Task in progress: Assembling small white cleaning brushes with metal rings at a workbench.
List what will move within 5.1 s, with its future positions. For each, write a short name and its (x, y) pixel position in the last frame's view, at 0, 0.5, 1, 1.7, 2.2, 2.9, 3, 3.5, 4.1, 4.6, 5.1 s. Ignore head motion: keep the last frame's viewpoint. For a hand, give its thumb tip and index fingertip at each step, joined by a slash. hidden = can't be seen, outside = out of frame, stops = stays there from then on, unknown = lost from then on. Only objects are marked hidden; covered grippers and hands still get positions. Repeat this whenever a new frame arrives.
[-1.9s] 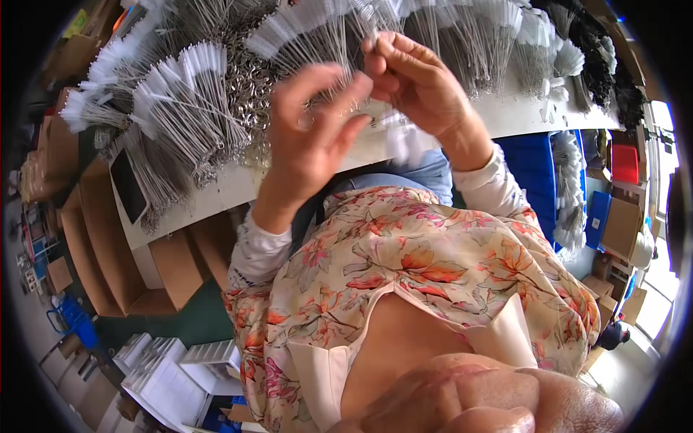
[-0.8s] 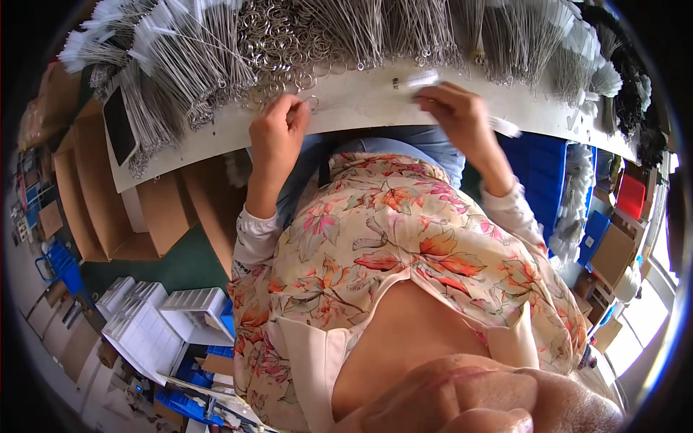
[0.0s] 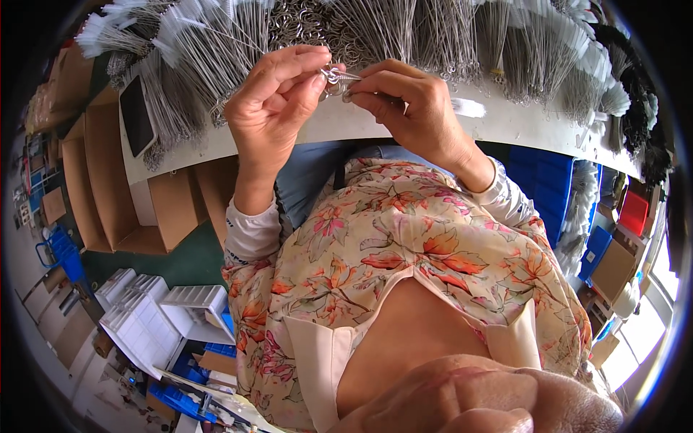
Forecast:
bunch of white wire brushes: (355, 96) (399, 47) (387, 76) (389, 53) (387, 68) (198, 205) (213, 222) (253, 177) hidden hidden hidden
metal ring with white brushes: (342, 76) (366, 64) (380, 68) (378, 65) (378, 60) (193, 213) (211, 221) (253, 177) hidden hidden hidden
left hand: (317, 78)/(318, 57) (333, 57)/(333, 9) (350, 39)/outside outside/(360, 4) (338, 28)/(348, 10) (136, 175)/(153, 167) (195, 182)/(206, 176) (289, 161)/(284, 156) (135, 189)/(148, 169) outside unknown
right hand: (361, 101)/(357, 92) (409, 61)/(388, 52) (399, 57)/(381, 52) (403, 45)/(383, 43) (392, 48)/(377, 45) (358, 100)/(349, 97) (352, 120)/(344, 119) (366, 131)/(361, 129) (343, 117)/(334, 112) outside outside

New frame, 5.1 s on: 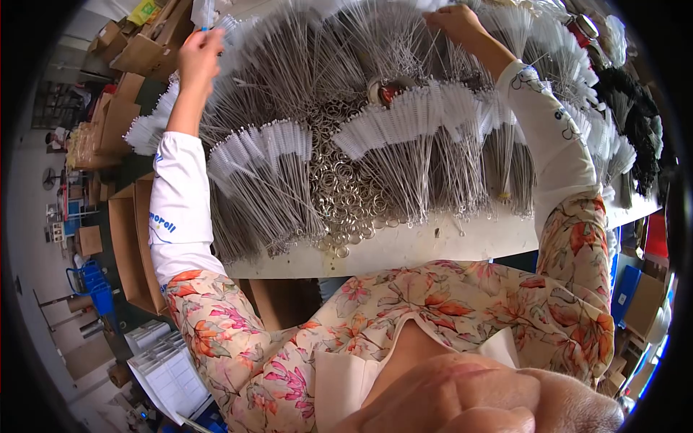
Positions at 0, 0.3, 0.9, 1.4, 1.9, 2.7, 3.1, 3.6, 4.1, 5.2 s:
bunch of white wire brushes: (208, 24) (271, 19) (214, 11) (219, 25) (182, 132) (203, 242) (208, 234) (248, 244) (281, 220) (459, 242)
left hand: (220, 26)/(221, 38) (289, 37)/(278, 46) (226, 20)/(229, 21) (223, 35)/(227, 38) (183, 154)/(204, 144) (211, 258)/(226, 253) (217, 250)/(235, 244) (272, 258)/(292, 251) (336, 210)/(331, 196) (415, 243)/(416, 235)
right hand: (424, 16)/(432, 27) outside (568, 62)/(573, 61) (565, 38)/(569, 41) (450, 20)/(453, 19) outside outside outside (299, 236)/(283, 218) (421, 243)/(423, 242)

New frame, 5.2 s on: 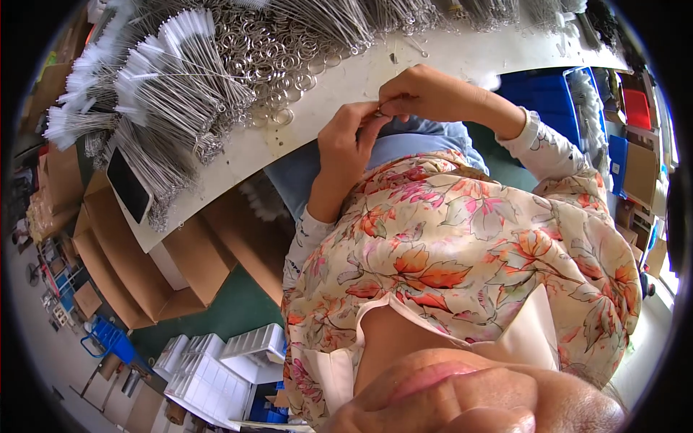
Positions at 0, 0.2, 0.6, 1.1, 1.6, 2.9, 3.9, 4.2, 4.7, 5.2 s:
bunch of white wire brushes: (444, 95) (442, 92) (423, 77) (429, 72) (444, 51) (396, 65) (474, 67) (471, 84) (335, 121) (414, 50)
metal ring: hidden hidden (320, 68) (334, 77) (335, 94) hidden hidden hidden (303, 102) (293, 109)
left hand: (383, 115)/(380, 102) (369, 105)/(366, 93) (320, 65)/(315, 67) (321, 73)/(326, 61) (318, 88)/(327, 73) (346, 110)/(348, 87) (324, 133)/(323, 128) (321, 131)/(321, 128) (295, 100)/(303, 92) (293, 116)/(276, 86)
right hand: (392, 112)/(393, 112) (396, 99)/(393, 99) (381, 69)/(377, 73) (359, 98)/(354, 89) (378, 115)/(355, 105) (397, 52)/(386, 59) (395, 83)/(396, 83) (393, 92)/(394, 91) (330, 121)/(320, 120) (328, 128)/(317, 118)

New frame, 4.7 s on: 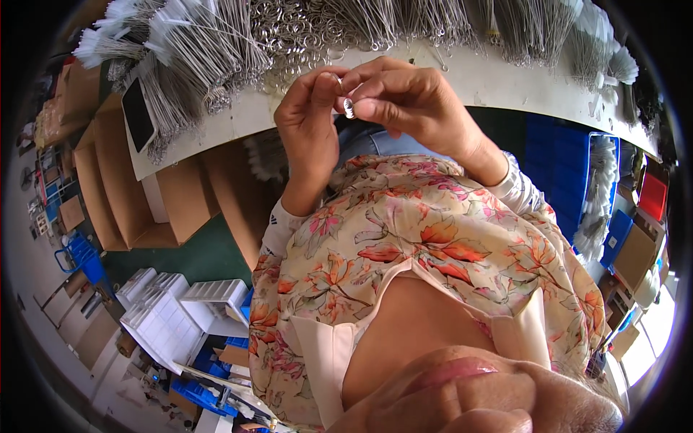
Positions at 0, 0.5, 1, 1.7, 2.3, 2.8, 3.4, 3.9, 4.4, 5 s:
bunch of white wire brushes: (363, 108) (463, 68) (334, 65) (361, 84) (449, 82) (420, 96) stops
metal ring: (338, 81) (328, 89) (322, 59) (315, 62) (336, 76) (357, 108) stops
thin white wire brush: hidden hidden hidden hidden hidden hidden hidden (128, 94) (121, 109) (141, 123)
left hand: (331, 78)/(342, 72) (326, 97)/(318, 64) (321, 77)/(305, 41) (310, 76)/(301, 44) (313, 68)/(312, 48) (204, 32)/(202, 43) (152, 104)/(146, 107) (140, 107)/(139, 115) (139, 114)/(142, 121) (165, 130)/(174, 133)
right hand: (359, 111)/(350, 106) (356, 118)/(349, 107) (340, 49)/(325, 61) (335, 61)/(333, 73) (365, 83)/(360, 74) outside outside (622, 130)/(626, 133) (607, 113)/(611, 110) (640, 82)/(636, 78)

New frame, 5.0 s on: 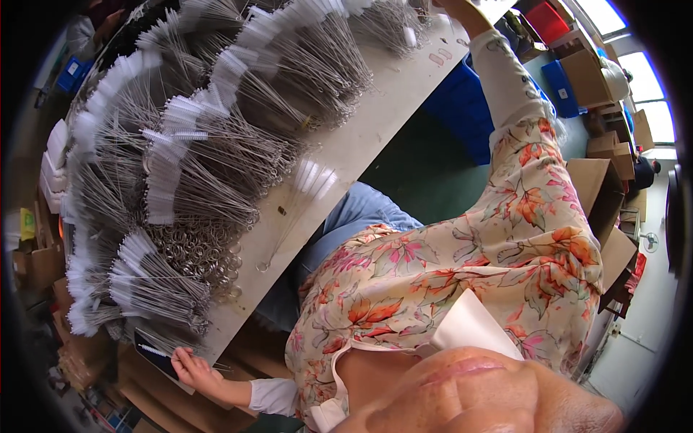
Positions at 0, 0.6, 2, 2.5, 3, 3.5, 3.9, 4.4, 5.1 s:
bunch of white wire brushes: (300, 206) (300, 206) hidden hidden (283, 223) (257, 265) (244, 268) (249, 267) (248, 288)
metal ring: (263, 266) (263, 266) hidden hidden (251, 260) (235, 293) (217, 297) (212, 299) (211, 307)
bunch of white wire brushes: hidden hidden (231, 225) (266, 266) (321, 200) (253, 279) (232, 291) (216, 295) (224, 296)
left hand: (176, 350)/(183, 348) (179, 351)/(175, 339) (236, 264)/(154, 271) (266, 271)/(252, 267) (257, 259)/(253, 261) (237, 292)/(230, 282) (225, 296)/(199, 290) (218, 294)/(195, 293) (199, 304)/(204, 292)
right hand: outside outside (232, 229)/(233, 235) (265, 267)/(271, 271) (284, 240)/(279, 239) (255, 281)/(257, 278) (233, 294)/(237, 293) (218, 294)/(217, 290) (231, 297)/(230, 293)

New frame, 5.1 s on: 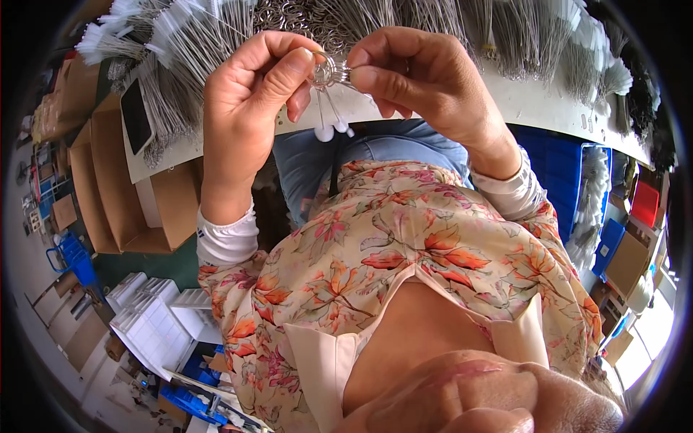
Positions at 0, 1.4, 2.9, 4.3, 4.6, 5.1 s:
bunch of white wire brushes: (328, 108) (249, 207) hidden hidden hidden hidden
bunch of white wire brushes: (344, 76) (249, 207) hidden hidden hidden hidden
few white wire brushes: hidden hidden hidden outside (144, 25) hidden
left hand: (304, 55)/(319, 53) (277, 162)/(274, 164) outside/(161, 3) outside (159, 45)/(182, 41) unknown
right hand: (360, 83)/(351, 81) (347, 115)/(346, 113) outside outside outside unknown

